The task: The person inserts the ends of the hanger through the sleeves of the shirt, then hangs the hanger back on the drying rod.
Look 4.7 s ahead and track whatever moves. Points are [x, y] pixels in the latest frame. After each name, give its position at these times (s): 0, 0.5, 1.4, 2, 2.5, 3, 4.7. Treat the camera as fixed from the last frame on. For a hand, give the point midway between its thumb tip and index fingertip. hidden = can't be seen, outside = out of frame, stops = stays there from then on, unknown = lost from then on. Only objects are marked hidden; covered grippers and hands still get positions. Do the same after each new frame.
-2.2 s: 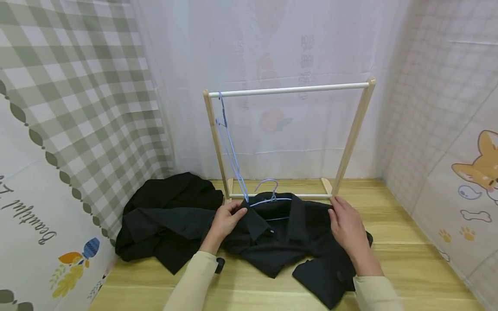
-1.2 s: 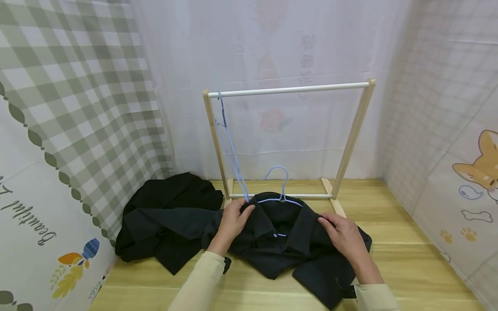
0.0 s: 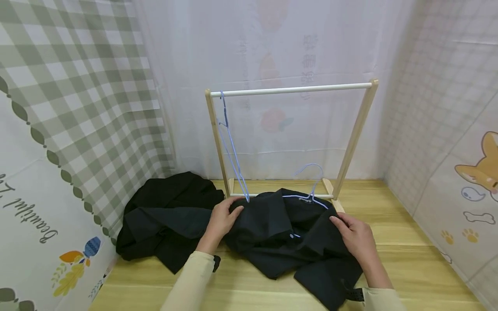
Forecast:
dark button-up shirt: [286, 238] [298, 227] [304, 224] [306, 222] [309, 222] [310, 222] [290, 221]
blue wire hanger: [310, 198] [345, 188] [370, 189] [380, 191] [389, 194] stops
left hand: [247, 204] [225, 218] [202, 226] [196, 200] [211, 191] [245, 225] [184, 209]
right hand: [339, 217] [365, 216] [380, 218] [389, 220] [398, 223] [398, 223] [394, 228]

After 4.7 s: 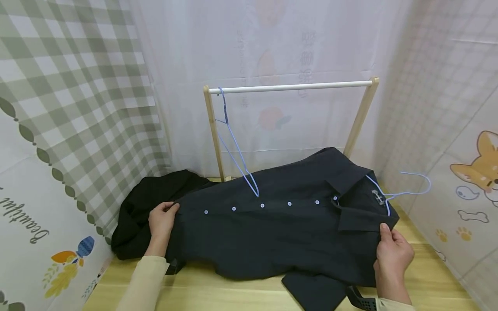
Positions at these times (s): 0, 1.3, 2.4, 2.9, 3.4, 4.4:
blue wire hanger: [385, 196] [380, 195] [379, 194] [377, 192] stops
left hand: [180, 208] [190, 202] [184, 200] [188, 227] [187, 232] [186, 259]

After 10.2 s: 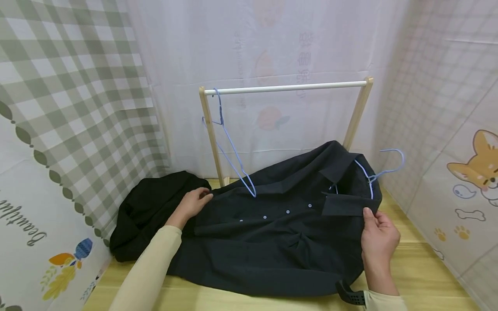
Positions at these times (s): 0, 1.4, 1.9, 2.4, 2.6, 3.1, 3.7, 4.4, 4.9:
dark button-up shirt: [292, 225] [340, 202] [332, 206] [323, 203] [321, 202] [322, 211] [323, 213] [323, 215] [327, 210]
blue wire hanger: [370, 179] [431, 130] [389, 114] [365, 100] [363, 102] [356, 117] stops
left hand: [215, 193] [225, 156] [225, 156] [226, 156] [226, 156] [227, 156] [226, 156] [224, 172] [215, 194]
right hand: [373, 210] [440, 169] [408, 152] [387, 125] [383, 125] [376, 140] [378, 133] [341, 157] [281, 217]

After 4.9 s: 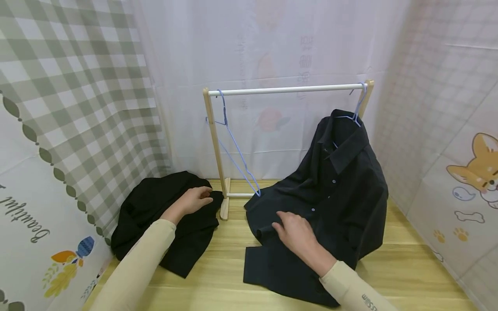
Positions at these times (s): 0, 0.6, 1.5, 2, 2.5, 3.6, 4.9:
black top: [160, 216] [160, 216] [179, 214] [185, 221] [211, 219] [249, 230] [247, 229]
left hand: [215, 194] [170, 204] [176, 229] [183, 237] [234, 206] [230, 202] [235, 197]
right hand: [280, 218] [226, 230] [208, 237] [216, 244] [260, 215] [293, 201] [292, 199]

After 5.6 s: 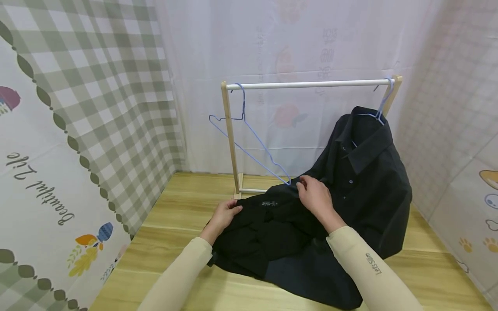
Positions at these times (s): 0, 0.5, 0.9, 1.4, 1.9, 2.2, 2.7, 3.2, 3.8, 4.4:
blue wire hanger: [247, 137] [247, 137] [244, 137] [242, 134] [249, 125] [267, 130] [297, 163] [309, 194] [310, 200] [303, 199]
left hand: [247, 208] [248, 207] [249, 207] [249, 207] [249, 207] [248, 207] [247, 203] [242, 199] [241, 198] [247, 199]
right hand: [305, 180] [278, 141] [261, 129] [258, 130] [269, 123] [288, 131] [324, 165] [336, 191] [337, 198] [326, 189]

